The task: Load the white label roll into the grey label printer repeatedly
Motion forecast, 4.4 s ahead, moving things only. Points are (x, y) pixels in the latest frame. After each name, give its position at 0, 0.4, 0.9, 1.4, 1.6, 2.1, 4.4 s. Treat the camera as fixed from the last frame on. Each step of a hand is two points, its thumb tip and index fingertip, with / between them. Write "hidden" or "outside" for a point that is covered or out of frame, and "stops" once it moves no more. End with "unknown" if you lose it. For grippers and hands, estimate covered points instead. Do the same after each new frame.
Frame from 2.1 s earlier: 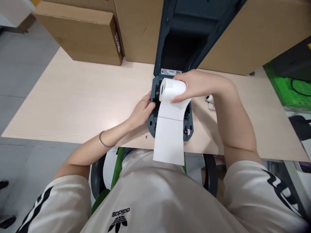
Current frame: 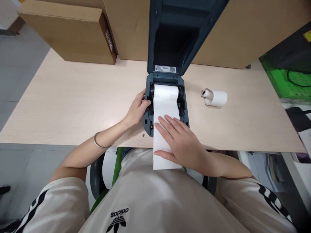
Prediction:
grey label printer lid: (179, 32) (179, 32) (179, 32) (194, 26) (178, 88) (169, 101) hidden
left hand: (149, 101)/(154, 90) (149, 102)/(150, 90) (149, 92)/(159, 91) (136, 86)/(154, 90) (135, 85)/(154, 90) (139, 87)/(153, 91) (149, 101)/(156, 93)
right hand: (153, 153)/(155, 125) (151, 155)/(154, 125) (238, 28)/outside outside/(187, 13) (209, 91)/(187, 70) (180, 133)/(174, 99) unknown

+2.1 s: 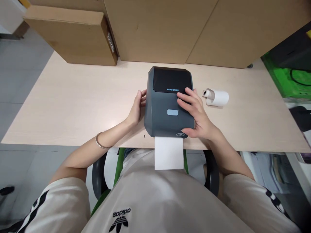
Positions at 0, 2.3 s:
left hand: (139, 88)/(154, 92) (150, 102)/(157, 94)

